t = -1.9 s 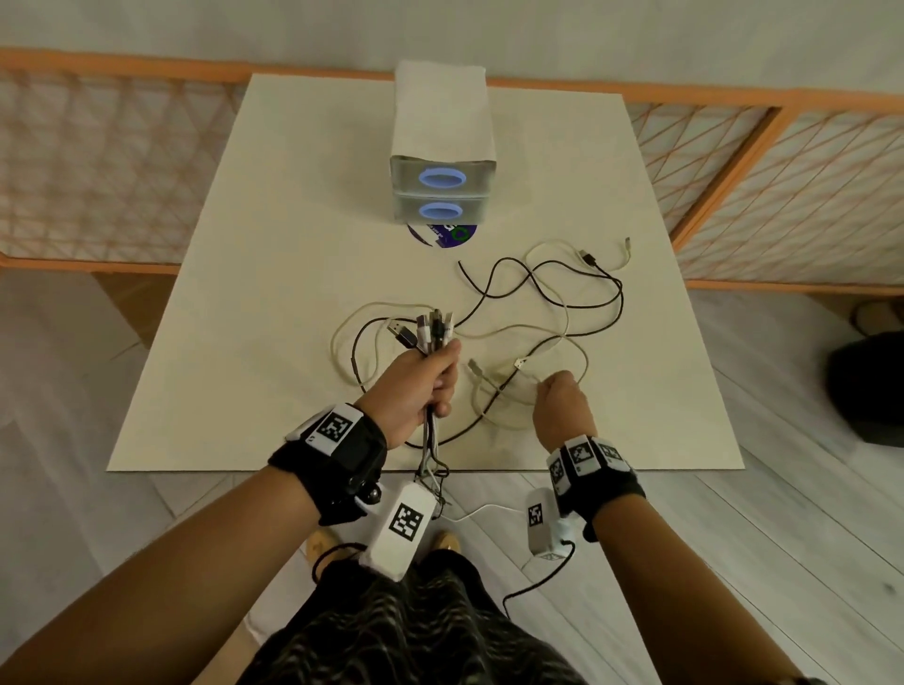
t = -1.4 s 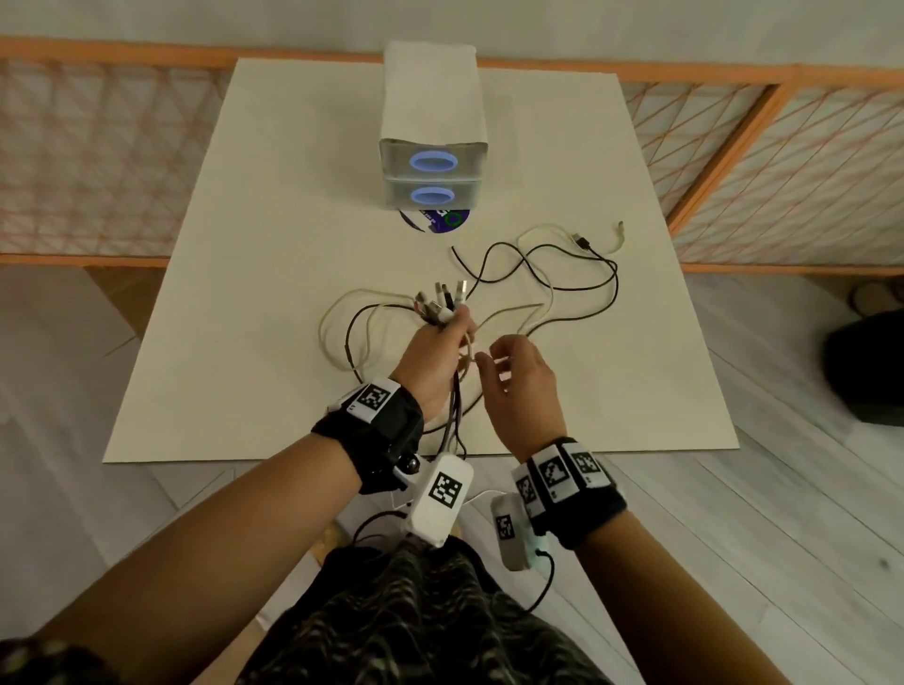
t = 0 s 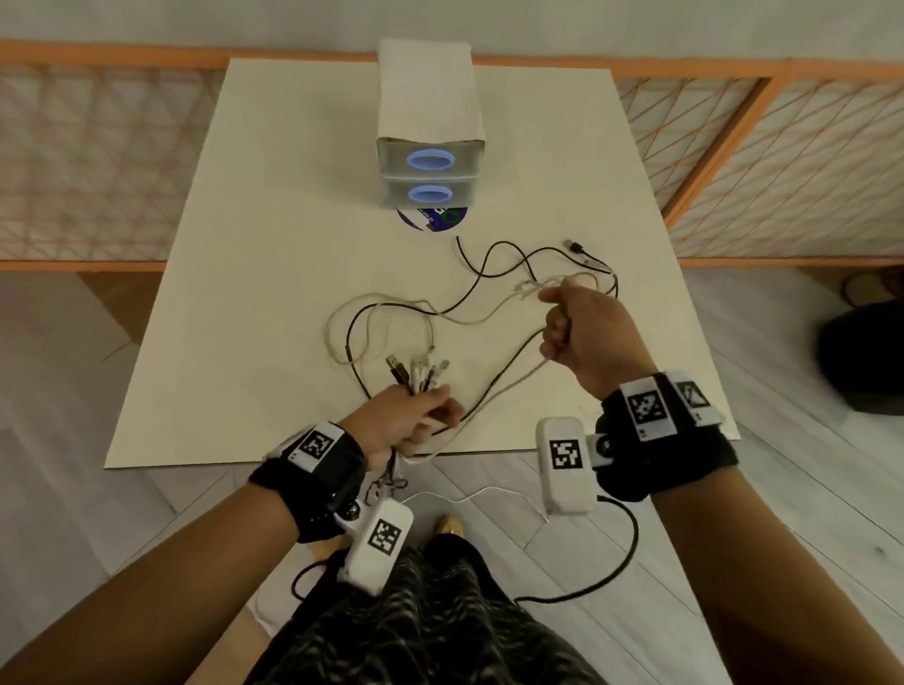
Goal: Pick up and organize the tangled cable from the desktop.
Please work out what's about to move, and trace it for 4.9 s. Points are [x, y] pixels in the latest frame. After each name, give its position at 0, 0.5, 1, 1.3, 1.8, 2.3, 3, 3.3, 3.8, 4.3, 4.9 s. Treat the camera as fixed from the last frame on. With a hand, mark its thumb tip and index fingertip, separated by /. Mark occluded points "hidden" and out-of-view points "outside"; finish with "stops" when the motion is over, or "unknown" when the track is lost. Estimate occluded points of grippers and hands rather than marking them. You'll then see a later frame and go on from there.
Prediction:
bundle of black and white cables: [415, 395] [417, 303] [371, 345] [389, 373] [355, 388] [355, 366] [422, 365] [357, 339] [410, 394] [381, 362] [407, 382]
white USB cable: [530, 370] [503, 383] [463, 435] [474, 461] hidden hidden hidden hidden hidden hidden hidden
white USB cable: [367, 295] [367, 295] [367, 295] [367, 295] [367, 295] [376, 296] [356, 289] [418, 326] [343, 303] [441, 405] [480, 376]
left hand: [446, 388]/[460, 415] [444, 272]/[463, 279] [389, 304]/[413, 315] [410, 374]/[422, 366] [384, 374]/[365, 405] [384, 354]/[373, 381] [456, 355]/[445, 333] [378, 300]/[376, 347] [440, 378]/[419, 401] [399, 311]/[417, 337] [434, 362]/[453, 385]
right hand: [565, 281]/[543, 298] [530, 439]/[518, 459] [517, 474]/[506, 489] [529, 489]/[527, 493] [448, 316]/[446, 291] [440, 307]/[441, 312] [453, 392]/[442, 300] [380, 447]/[384, 371] [426, 322]/[409, 352] [490, 459]/[484, 487] [483, 383]/[478, 418]

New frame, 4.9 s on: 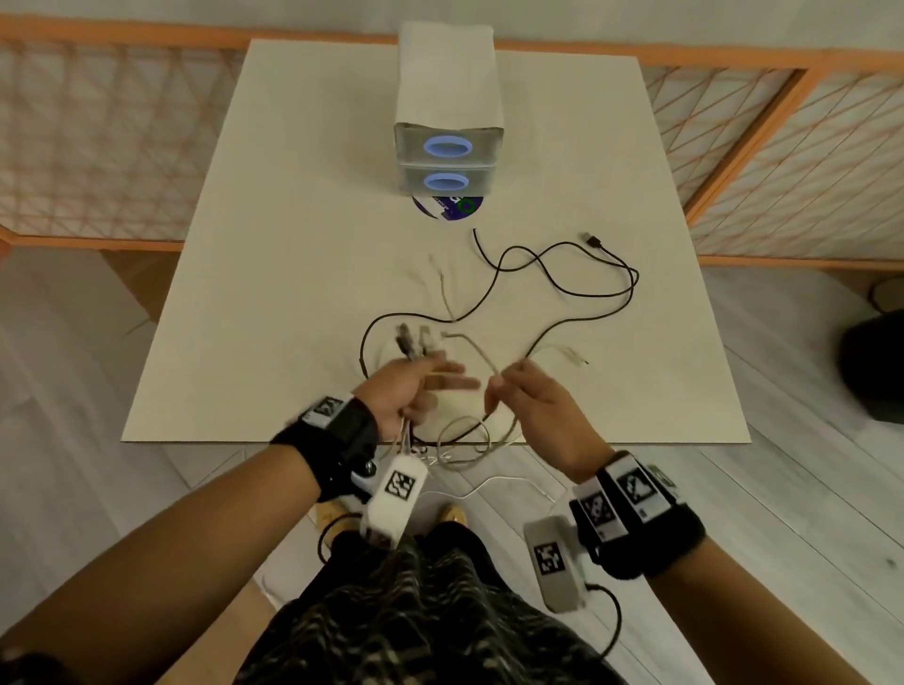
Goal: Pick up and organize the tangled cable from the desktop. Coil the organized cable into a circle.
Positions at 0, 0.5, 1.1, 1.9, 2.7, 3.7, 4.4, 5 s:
bundle of black and white cables: [415, 370] [458, 399] [401, 375] [409, 379] [443, 344] [433, 363] [455, 343] [436, 327]
black USB cable: [557, 287] [557, 287] [557, 287] [520, 363] [478, 375] [479, 455] hidden hidden
white USB cable: [487, 367] [485, 414] hidden hidden hidden hidden hidden hidden
left hand: [443, 351]/[461, 375] [490, 396]/[493, 417] [432, 363]/[421, 398] [439, 372]/[429, 398] [469, 323]/[470, 353] [468, 350]/[467, 379] [457, 301]/[471, 335] [432, 243]/[437, 277]
right hand: [491, 374]/[484, 409] [489, 372]/[464, 378] [564, 336]/[564, 310] [602, 344]/[640, 352] [485, 403]/[469, 389] [513, 553]/[499, 537] [457, 371]/[452, 396] [455, 444]/[450, 436]

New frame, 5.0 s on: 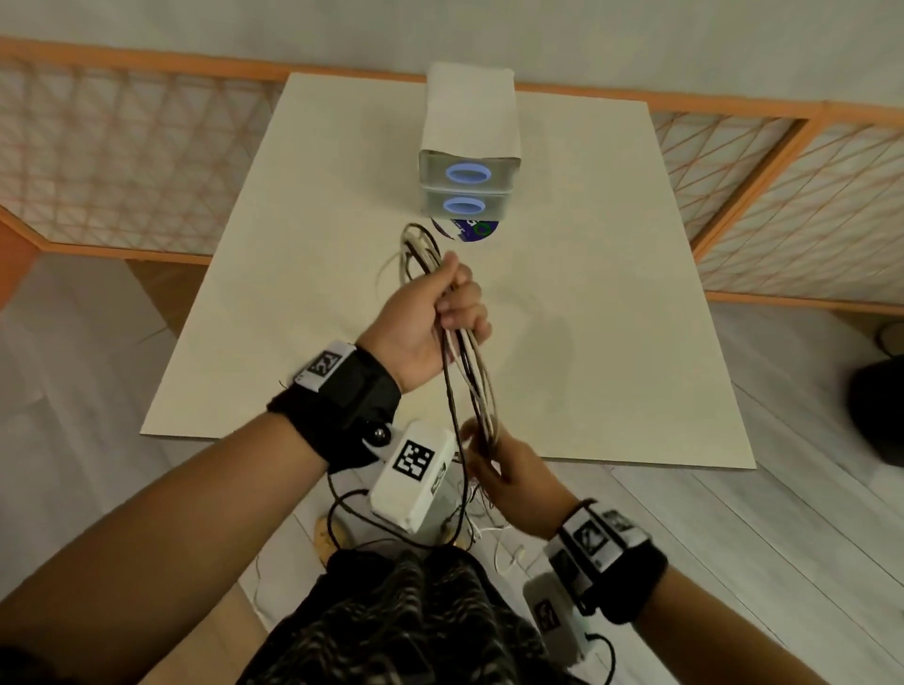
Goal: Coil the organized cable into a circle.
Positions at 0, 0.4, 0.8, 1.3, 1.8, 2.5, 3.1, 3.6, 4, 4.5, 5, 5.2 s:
bundle of black and white cables: [453, 332] [460, 330] [482, 331] [469, 334] [474, 346] [491, 362] [486, 343] [490, 338] [490, 347] [478, 339] [484, 348] [456, 442]
left hand: [454, 253]/[458, 283] [471, 271]/[478, 300] [528, 321]/[528, 354] [464, 221]/[463, 264] [518, 334]/[504, 380] [521, 330]/[529, 340] [510, 337]/[499, 374] [501, 351]/[522, 342] [514, 364]/[520, 375] [505, 367]/[513, 359] [504, 336]/[516, 350] [503, 341]/[513, 340]
right hand: [465, 448]/[460, 441] [473, 394]/[494, 334] [486, 349]/[472, 357] [500, 518]/[498, 492] [524, 315]/[475, 363] [475, 351]/[472, 370] [506, 353]/[510, 323] [493, 345]/[508, 285] [470, 348]/[475, 292] [492, 312]/[476, 276] [465, 314]/[456, 313] [465, 310]/[451, 289]

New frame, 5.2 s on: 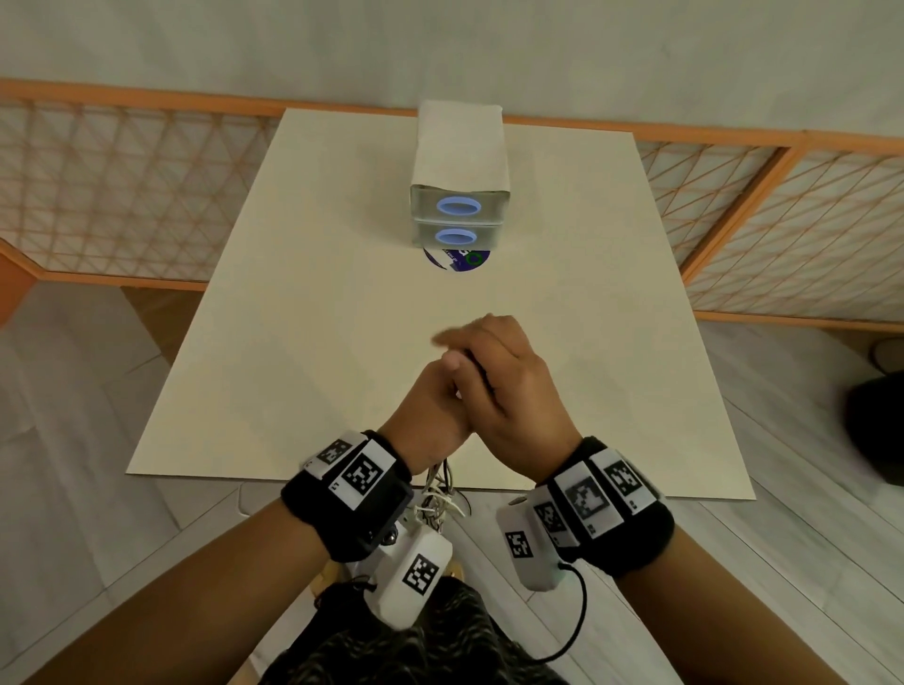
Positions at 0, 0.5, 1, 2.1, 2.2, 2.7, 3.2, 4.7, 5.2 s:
bundle of black and white cables: [446, 487] [487, 371] [457, 371] [433, 386] [422, 372] [406, 401] [443, 390] [415, 399] [400, 420]
left hand: [494, 379]/[503, 381] [400, 304]/[376, 294] [455, 291]/[480, 311] [435, 360]/[404, 263] [438, 365]/[407, 260] [413, 391]/[453, 368] [488, 385]/[520, 399] [434, 370]/[474, 328] [427, 447]/[463, 386]
right hand: [453, 353]/[439, 331] [509, 370]/[491, 361] [477, 348]/[483, 324] [456, 379]/[450, 394] [439, 391]/[430, 390] [443, 372]/[422, 372] [450, 315]/[447, 329] [440, 413]/[434, 396] [443, 416]/[420, 415]

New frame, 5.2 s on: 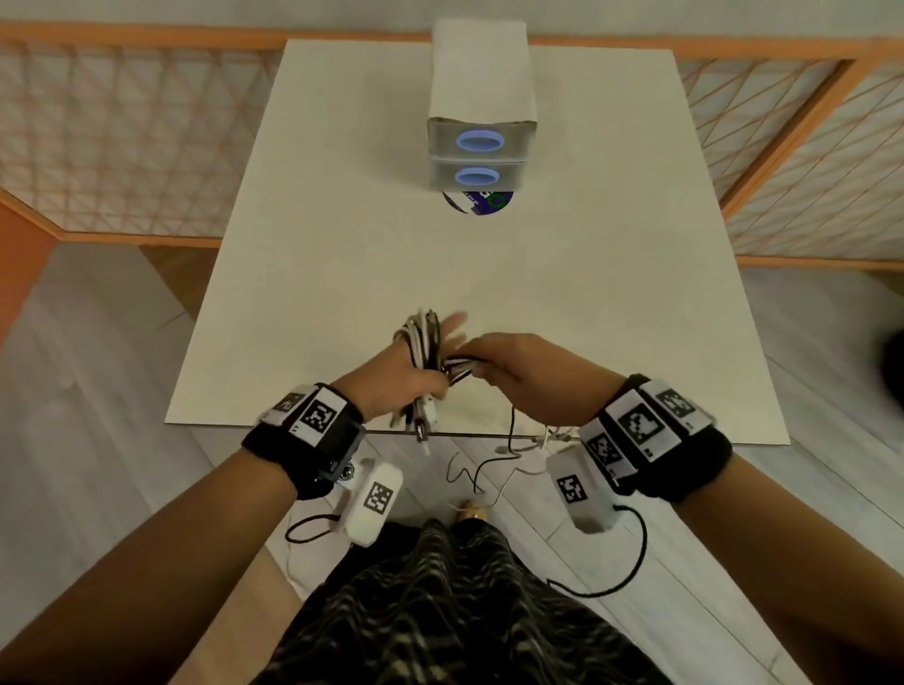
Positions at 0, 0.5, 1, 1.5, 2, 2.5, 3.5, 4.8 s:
bundle of black and white cables: [428, 367] [409, 340] [432, 383] [444, 350] [408, 340] [452, 357] [443, 352] [423, 378]
left hand: [456, 393]/[491, 332] [405, 272]/[436, 248] [467, 335]/[489, 369] [434, 312]/[439, 329] [414, 287]/[422, 316] [451, 294]/[479, 325] [470, 343]/[455, 362] [449, 320]/[469, 374]
right hand: [471, 363]/[447, 362] [474, 381]/[460, 377] [480, 367]/[457, 369] [490, 323]/[482, 315] [495, 356]/[462, 351] [470, 307]/[438, 297] [448, 395]/[465, 265] [470, 346]/[446, 337]

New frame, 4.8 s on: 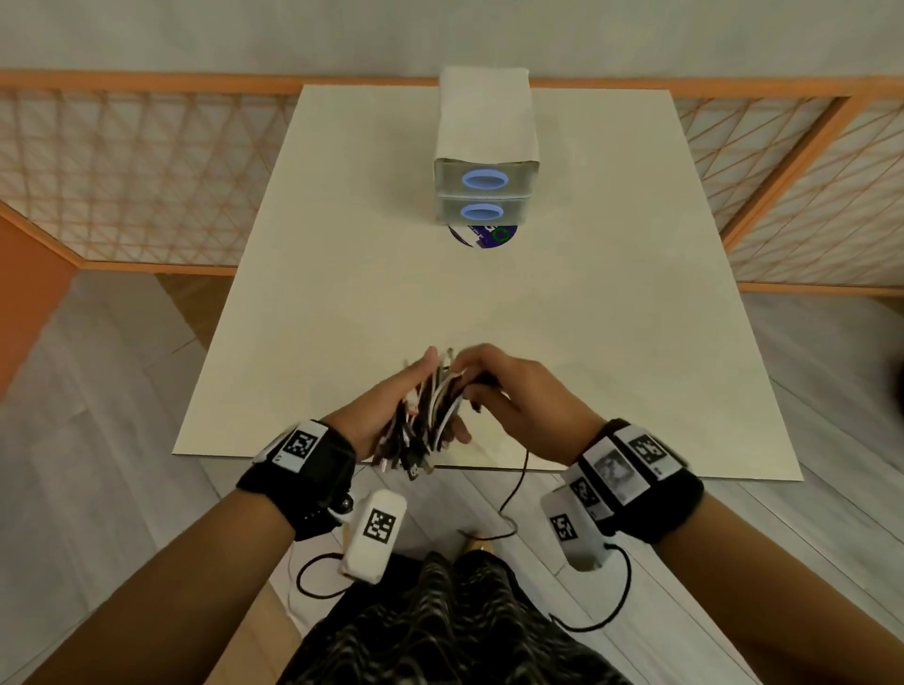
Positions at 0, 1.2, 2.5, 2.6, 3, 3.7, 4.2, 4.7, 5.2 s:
bundle of black and white cables: [428, 414] [491, 431] [463, 398] [469, 406] [487, 415] [499, 398] [498, 394] [498, 390] [422, 365]
left hand: [453, 357]/[474, 410] [509, 418]/[505, 379] [477, 356]/[490, 353] [473, 346]/[488, 371] [493, 418]/[509, 386] [486, 406]/[516, 362] [484, 386]/[509, 336] [498, 382]/[523, 335] [419, 360]/[425, 320]
right hand: [474, 381]/[450, 373] [465, 348]/[474, 369] [463, 386]/[445, 374] [471, 373]/[463, 365] [499, 386]/[478, 371] [538, 362]/[523, 349] [491, 394]/[489, 351] [503, 392]/[497, 387] [464, 341]/[477, 348]

